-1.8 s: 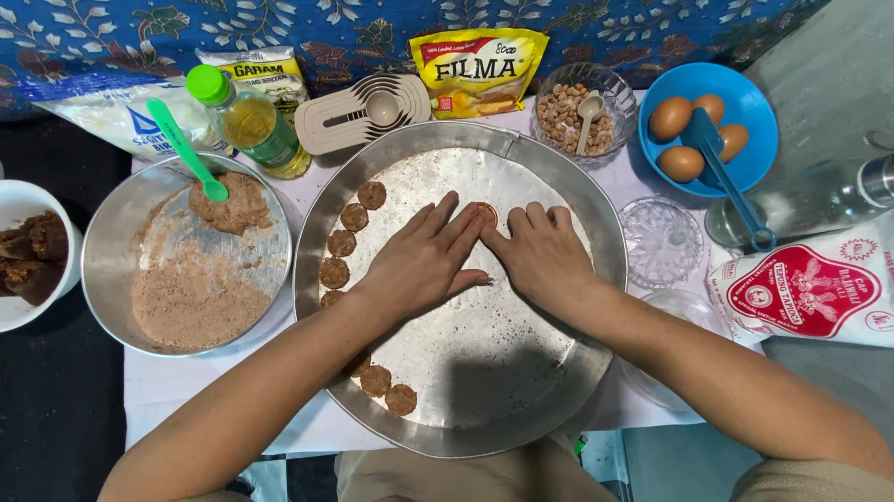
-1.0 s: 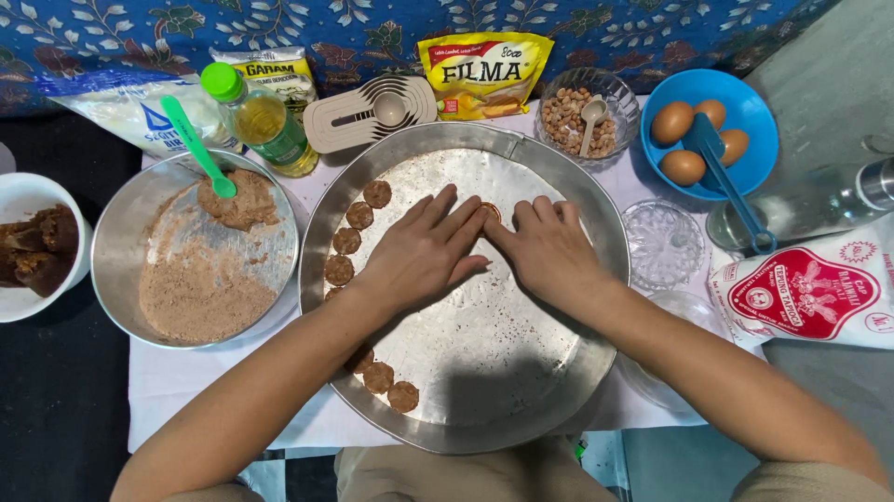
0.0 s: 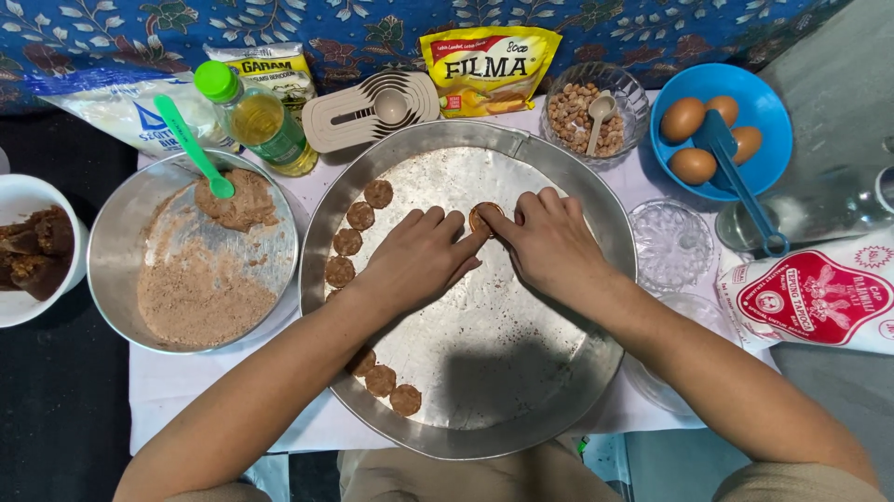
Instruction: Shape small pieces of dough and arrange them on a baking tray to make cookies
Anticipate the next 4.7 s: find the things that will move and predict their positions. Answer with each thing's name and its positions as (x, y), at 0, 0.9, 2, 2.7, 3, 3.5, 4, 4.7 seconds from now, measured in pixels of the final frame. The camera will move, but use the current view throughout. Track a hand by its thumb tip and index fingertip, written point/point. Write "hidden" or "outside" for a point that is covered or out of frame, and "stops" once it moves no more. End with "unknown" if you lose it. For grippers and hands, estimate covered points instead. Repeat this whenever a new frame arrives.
left hand: (478, 259)/(482, 233) (494, 292)/(495, 228) (496, 286)/(494, 214) (502, 293)/(499, 220) (499, 295)/(496, 225) (497, 287)/(497, 216) (497, 282)/(491, 210) (500, 289)/(497, 219)
right hand: (512, 236)/(483, 213) (518, 252)/(486, 227) (517, 244)/(478, 214) (519, 248)/(482, 215) (520, 255)/(485, 222) (521, 247)/(482, 214) (517, 242)/(480, 208) (520, 249)/(485, 217)

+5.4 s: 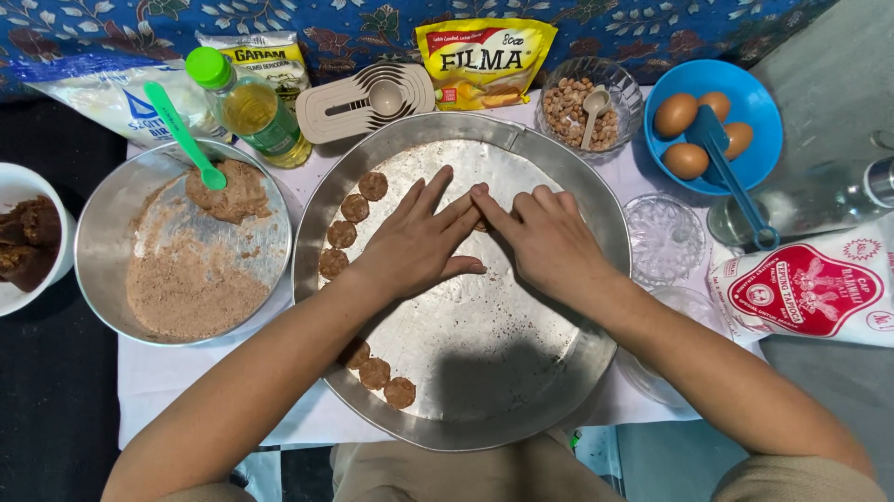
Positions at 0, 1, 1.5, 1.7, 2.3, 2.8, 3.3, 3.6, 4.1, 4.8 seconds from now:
left hand: (486, 271)/(482, 203) (463, 233)/(475, 209) (469, 231)/(476, 212) (458, 226)/(465, 204) (458, 228)/(466, 199) (469, 230)/(468, 197) (471, 231)/(468, 200) (470, 232)/(467, 200) stops
right hand: (516, 229)/(478, 192) (517, 232)/(488, 203) (516, 233)/(490, 194) (516, 234)/(495, 199) (513, 228)/(491, 193) (493, 230)/(493, 192) (490, 229)/(489, 192) stops

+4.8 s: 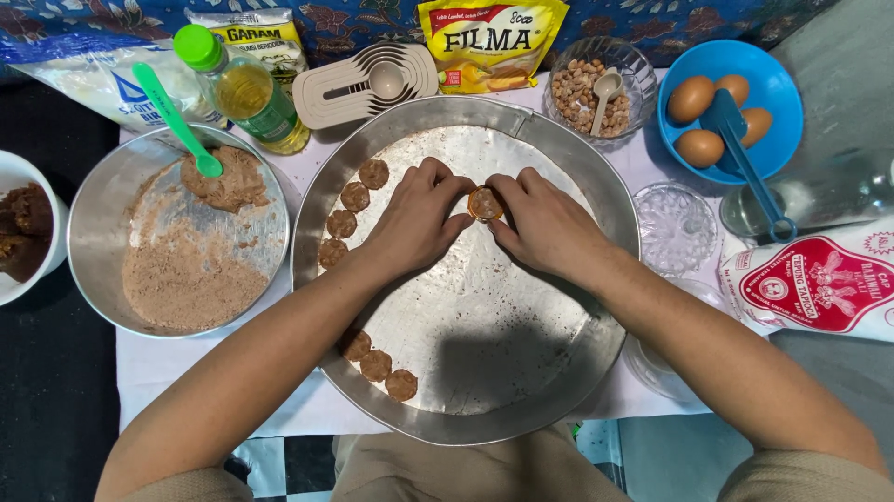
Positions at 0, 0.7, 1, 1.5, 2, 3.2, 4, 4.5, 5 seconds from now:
small orange ring cookie mold: (485, 204) (484, 204) (484, 203) (484, 203) (485, 202) (495, 276) stops
left hand: (468, 220)/(470, 190) (471, 223)/(471, 190) (470, 223)/(471, 190) (472, 226)/(473, 187) (473, 226)/(472, 189) (457, 235)/(463, 202) (488, 251)/(473, 196) stops
right hand: (494, 225)/(491, 182) (490, 222)/(492, 178) (490, 222)/(492, 178) (490, 223)/(492, 179) (490, 223)/(494, 181) (513, 235)/(500, 228) (512, 232)/(493, 178) (514, 229)/(487, 187) (517, 225)/(489, 173)

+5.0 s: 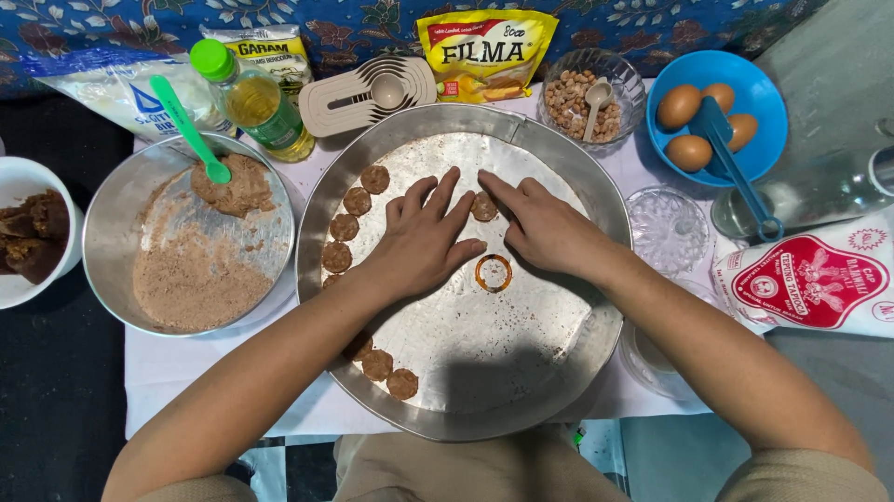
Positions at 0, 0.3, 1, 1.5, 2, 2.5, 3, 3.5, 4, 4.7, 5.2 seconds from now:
blue silicone spatula: (735, 169) (735, 169) (735, 169) (735, 169) (735, 169) (735, 169) (735, 169) (735, 169) (735, 169) (730, 166) (609, 211)
left hand: (485, 243)/(468, 197) (480, 244)/(467, 192) (490, 263)/(506, 219) (502, 284)/(512, 208) (506, 233)/(498, 198) (487, 258)/(462, 205) (492, 248)/(471, 188) (487, 237)/(466, 183) (485, 244)/(465, 193) (471, 249)/(464, 191) (469, 247)/(458, 186)
right hand: (513, 224)/(486, 176) (521, 221)/(500, 188) (526, 217)/(506, 173) (528, 215)/(508, 174) (522, 208)/(511, 169) (514, 232)/(496, 202) (515, 233)/(491, 183) (514, 231)/(488, 184) (532, 180)/(515, 142) (730, 152)/(734, 107) (627, 235)/(558, 199)

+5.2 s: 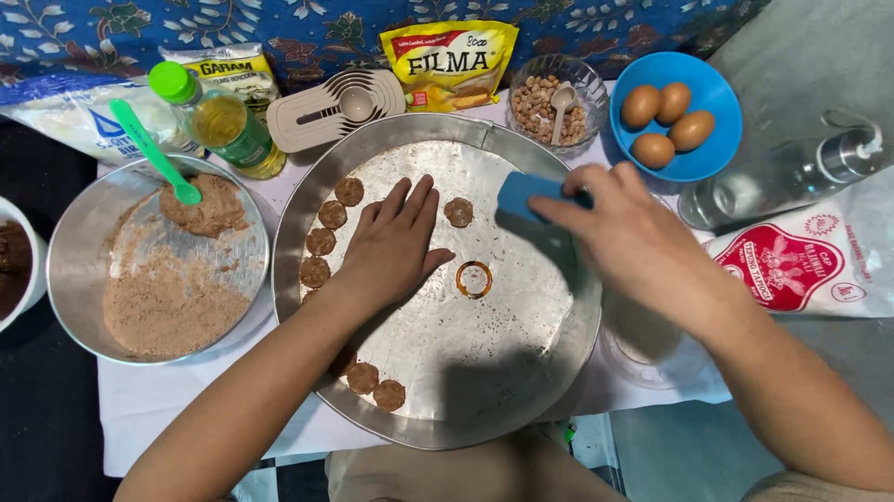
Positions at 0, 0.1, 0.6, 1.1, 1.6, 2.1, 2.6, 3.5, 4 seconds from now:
round brown cookie dough piece: (458, 212) (458, 212) (458, 212) (453, 204) (389, 186) (373, 178) stops
blue silicone spatula: (580, 209) (564, 237) (535, 236) (510, 227) (449, 199) (435, 187) (437, 185) (510, 231) (681, 167)
left hand: (448, 253)/(434, 193) (449, 251)/(433, 193) (449, 255)/(432, 196) (428, 247)/(415, 187) (426, 260)/(400, 214) (422, 255)/(384, 194) (420, 248)/(379, 187) (461, 218)/(462, 219) (469, 246)/(458, 256)
right hand: (599, 231)/(531, 200) (568, 255)/(514, 229) (515, 241)/(502, 239) (491, 236)/(479, 229) (431, 212)/(422, 213) (422, 196)/(409, 203) (420, 198)/(411, 204) (521, 232)/(494, 212) (682, 164)/(682, 105)

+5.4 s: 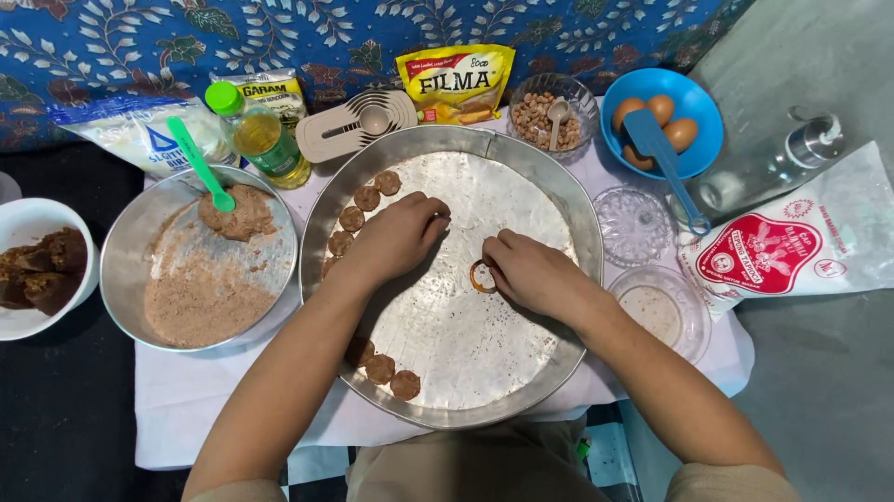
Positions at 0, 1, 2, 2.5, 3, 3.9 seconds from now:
small orange ring cookie mold: (485, 276) (482, 247) (466, 177) (469, 184) (467, 184) (462, 181)
left hand: (442, 223)/(445, 216) (449, 240)/(450, 240) (463, 172)/(463, 183) (459, 181)/(462, 200) (452, 181)/(456, 188) (453, 174)/(453, 194)
right hand: (495, 271)/(490, 258) (494, 241)/(490, 237) (470, 172)/(460, 159) (473, 179)/(456, 153) (469, 177)/(466, 175) (472, 174)/(466, 171)

